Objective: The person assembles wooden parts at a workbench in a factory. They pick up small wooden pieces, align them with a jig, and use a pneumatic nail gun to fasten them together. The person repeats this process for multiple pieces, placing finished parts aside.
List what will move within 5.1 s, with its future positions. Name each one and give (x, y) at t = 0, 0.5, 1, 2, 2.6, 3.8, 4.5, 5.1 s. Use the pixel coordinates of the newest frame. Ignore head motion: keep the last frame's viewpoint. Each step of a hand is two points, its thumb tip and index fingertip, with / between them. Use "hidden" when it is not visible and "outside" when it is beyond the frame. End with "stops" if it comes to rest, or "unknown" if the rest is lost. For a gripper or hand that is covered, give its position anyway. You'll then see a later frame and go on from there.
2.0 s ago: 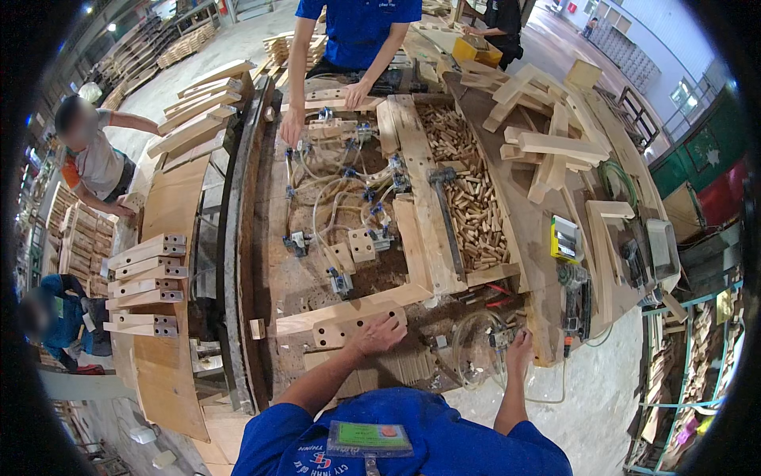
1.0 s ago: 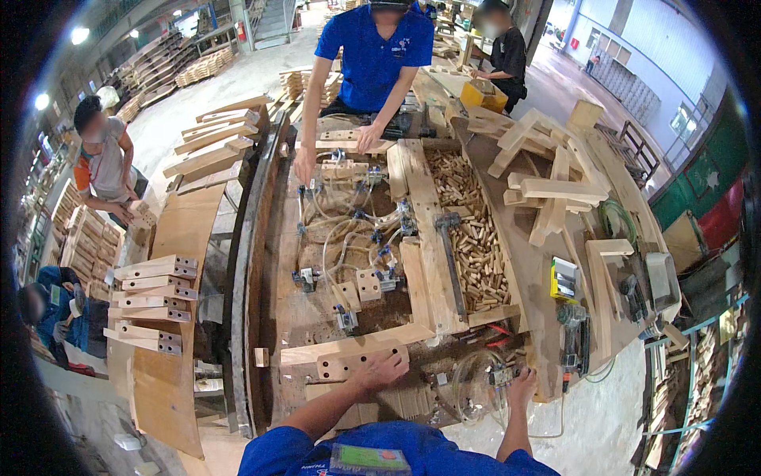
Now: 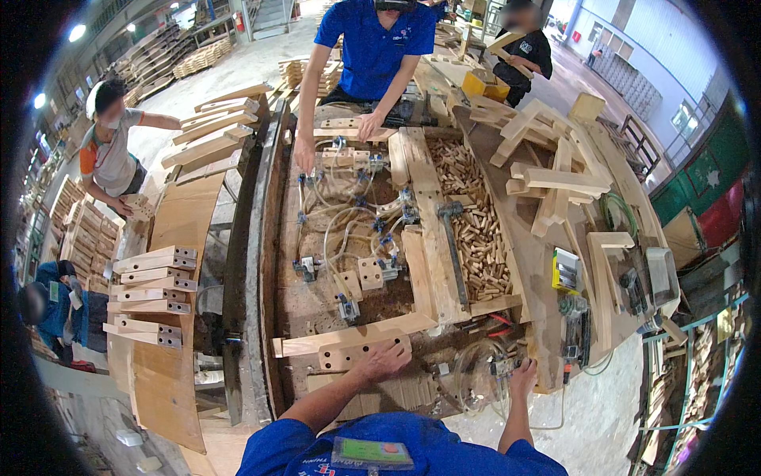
left hand: (403, 362)/(405, 356) (405, 363)/(404, 357) (402, 361)/(406, 354) (404, 362)/(406, 355) (402, 361)/(405, 354) (405, 360)/(406, 355) (423, 391)/(419, 384) (411, 383)/(408, 379)
right hand: (526, 358)/(527, 359) (527, 355)/(528, 357) (527, 356)/(529, 357) (518, 360)/(526, 354) (520, 357)/(526, 351) (530, 355)/(532, 358) (463, 380)/(479, 366) (503, 377)/(520, 365)

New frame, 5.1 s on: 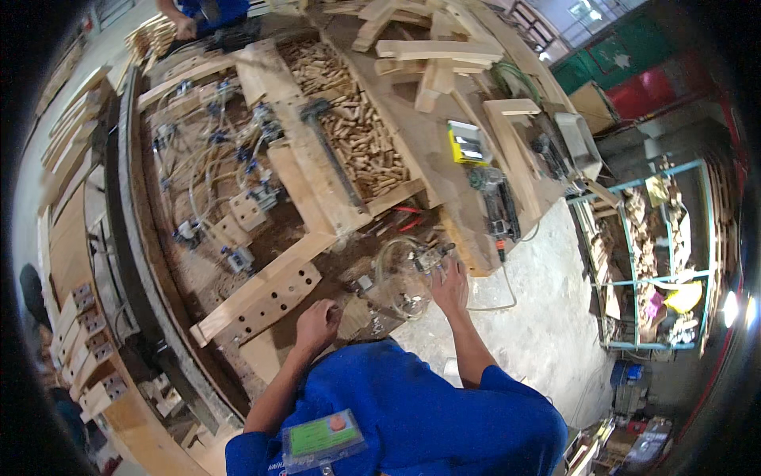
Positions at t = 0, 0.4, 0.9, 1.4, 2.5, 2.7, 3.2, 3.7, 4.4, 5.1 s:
pneumatic nail gun: (496, 202) (497, 194) (447, 223) (361, 242) (358, 242) (358, 244) (358, 245) (488, 216) (498, 221) (498, 221)
left hand: (339, 311)/(335, 307) (351, 305)/(348, 299) (377, 276)/(375, 265) (355, 259)/(349, 247) (354, 259)/(349, 248) (354, 260)/(348, 249) (353, 259)/(350, 246) (258, 252)/(245, 242) (207, 259)/(200, 251) (238, 289)/(232, 289)
right hand: (435, 272)/(449, 254) (487, 195)/(504, 184) (464, 204)/(453, 218) (363, 218)/(355, 239) (359, 223)/(354, 243) (357, 225)/(355, 245) (358, 228)/(354, 246) (477, 211)/(488, 205) (455, 269)/(462, 252) (438, 256)/(448, 240)

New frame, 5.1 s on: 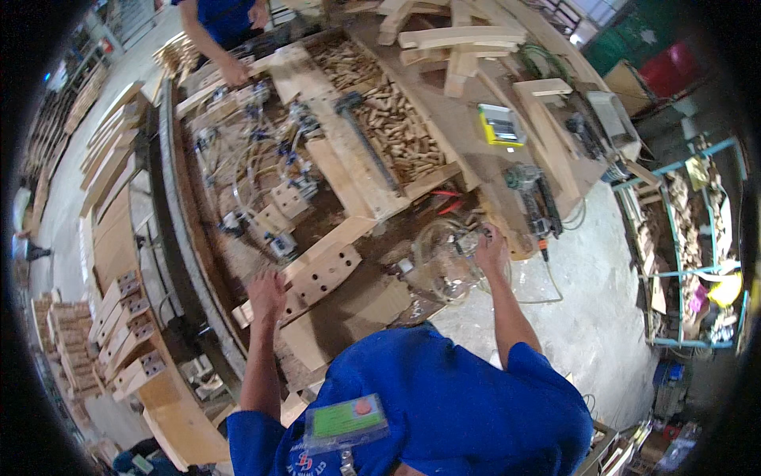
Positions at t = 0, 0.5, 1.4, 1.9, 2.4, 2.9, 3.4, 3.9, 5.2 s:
L-shaped wooden assembly: (338, 237) (338, 237) (338, 222) (277, 150) (269, 85) (467, 5) (552, 12) (493, 26) (474, 28)
L-shaped wooden assembly: (536, 112) (536, 112) (536, 112) (536, 112) (536, 112) (536, 112) (536, 112) (536, 112) (564, 84)
left hand: (281, 274)/(276, 275) (282, 271)/(277, 271) (273, 264)/(271, 283) (285, 277)/(298, 265) (330, 239)/(360, 239) (323, 229)/(334, 225) (317, 249)/(317, 238) (293, 274)/(290, 260) (369, 247)/(365, 232)
right hand: (478, 237)/(488, 221) (482, 237)/(490, 220) (475, 239)/(488, 219) (403, 264)/(409, 244) (341, 310)/(354, 252) (470, 115)/(474, 104) (511, 42)/(511, 43) (443, 11)/(437, 13) (560, 144)/(556, 137)

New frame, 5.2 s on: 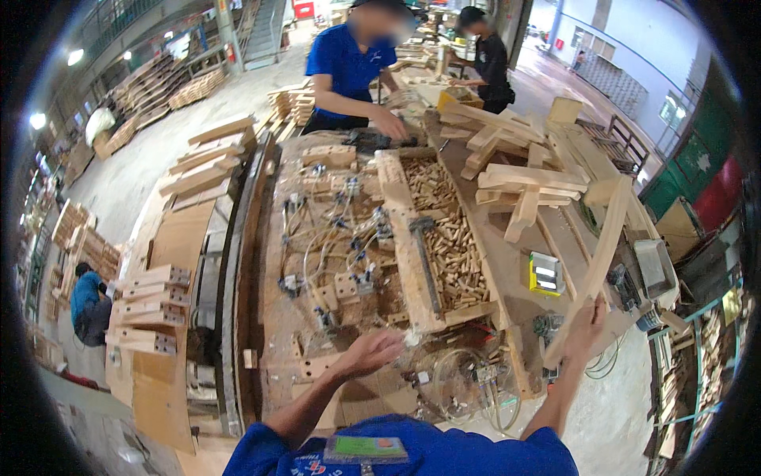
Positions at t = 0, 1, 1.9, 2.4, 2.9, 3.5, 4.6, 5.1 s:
L-shaped wooden assembly: (608, 244) (380, 329) (376, 336) stops
left hand: (401, 350)/(402, 337) (339, 349)/(349, 324) (301, 359)/(311, 345) (296, 291)/(291, 286) (295, 288)/(291, 280) (305, 311)/(302, 306) (329, 380)/(328, 375) (323, 394)/(318, 386)
right hand: (589, 301)/(589, 294) (408, 349)/(411, 339) (395, 308)/(416, 276) (398, 308)/(416, 276) (441, 318)/(454, 302) (510, 362)/(512, 361) (509, 356)/(514, 357) (505, 357)/(508, 358)

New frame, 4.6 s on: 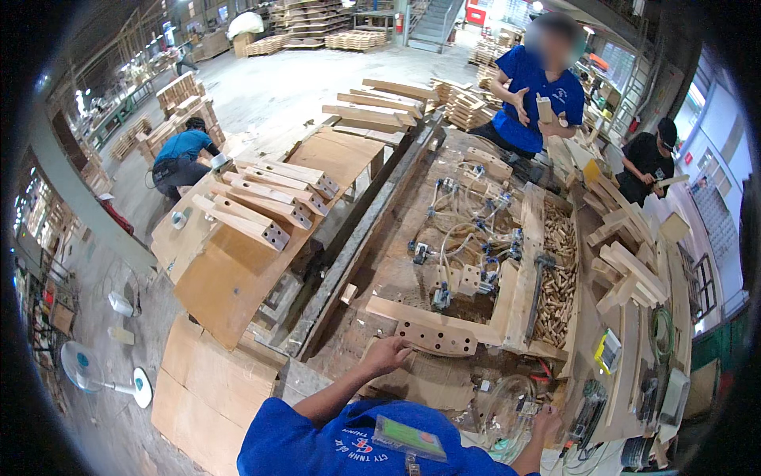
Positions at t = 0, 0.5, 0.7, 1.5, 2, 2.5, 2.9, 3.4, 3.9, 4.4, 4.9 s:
pneumatic nail gun: (587, 412) (587, 412) (587, 412) (588, 409) (581, 390) (514, 353) (512, 353) (510, 350) (509, 354) (579, 382) (591, 408)
left hand: (412, 349)/(410, 345) (397, 359)/(393, 351) (414, 361)/(410, 351) (441, 364)/(438, 355) (466, 376)/(462, 371) (496, 368)/(494, 366) (495, 368)/(493, 368) (499, 363)/(499, 365) (498, 367)/(498, 368) (484, 330)/(481, 324) (429, 251)/(423, 251)
right hand: (547, 402)/(549, 405) (543, 401)/(543, 404) (544, 405)/(545, 408) (579, 407)/(597, 404) (589, 392)/(586, 394) (530, 342)/(515, 352) (525, 339)/(511, 353) (520, 338)/(508, 351) (520, 341)/(508, 356) (579, 373)/(578, 378) (555, 415)/(564, 409)

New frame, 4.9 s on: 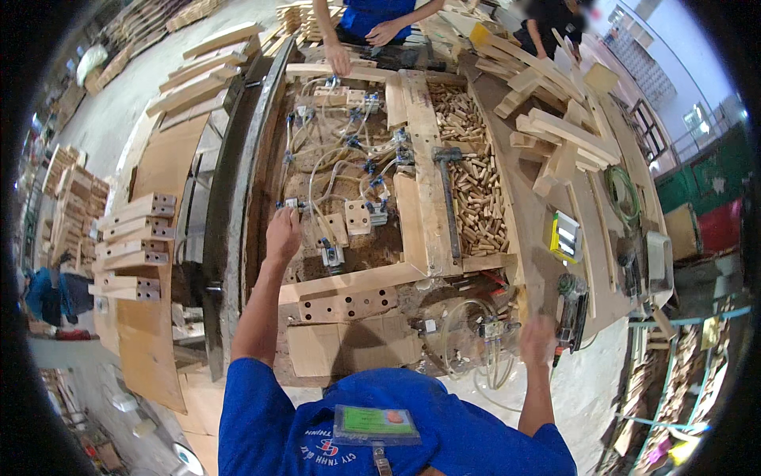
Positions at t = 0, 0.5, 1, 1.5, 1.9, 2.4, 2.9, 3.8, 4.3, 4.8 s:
L-shaped wooden assembly: (386, 276) (386, 276) (386, 276) (383, 275) (411, 249) (585, 117) (574, 122) (579, 124) stops
tapered wooden piece with drilled holes: (126, 287) (126, 287) (126, 287) (126, 287) (126, 287) (126, 287) (126, 287) (134, 312) (328, 345) (345, 355)
left hand: (295, 209)/(293, 210) (315, 278)/(309, 282) (319, 275)/(313, 275) (317, 269)/(309, 278) (320, 261)/(313, 273) (523, 202)/(519, 195) (298, 245)/(299, 240) (128, 302)/(124, 286) (351, 361)/(334, 334) (364, 351)/(360, 335)
right hand: (530, 325)/(538, 315) (503, 335)/(513, 326) (500, 330)/(514, 323) (501, 327)/(516, 320) (473, 331)/(482, 308) (511, 238)/(526, 220) (567, 170)/(583, 164) (499, 257)/(501, 251) (465, 212)/(469, 210) (463, 213)/(466, 209)

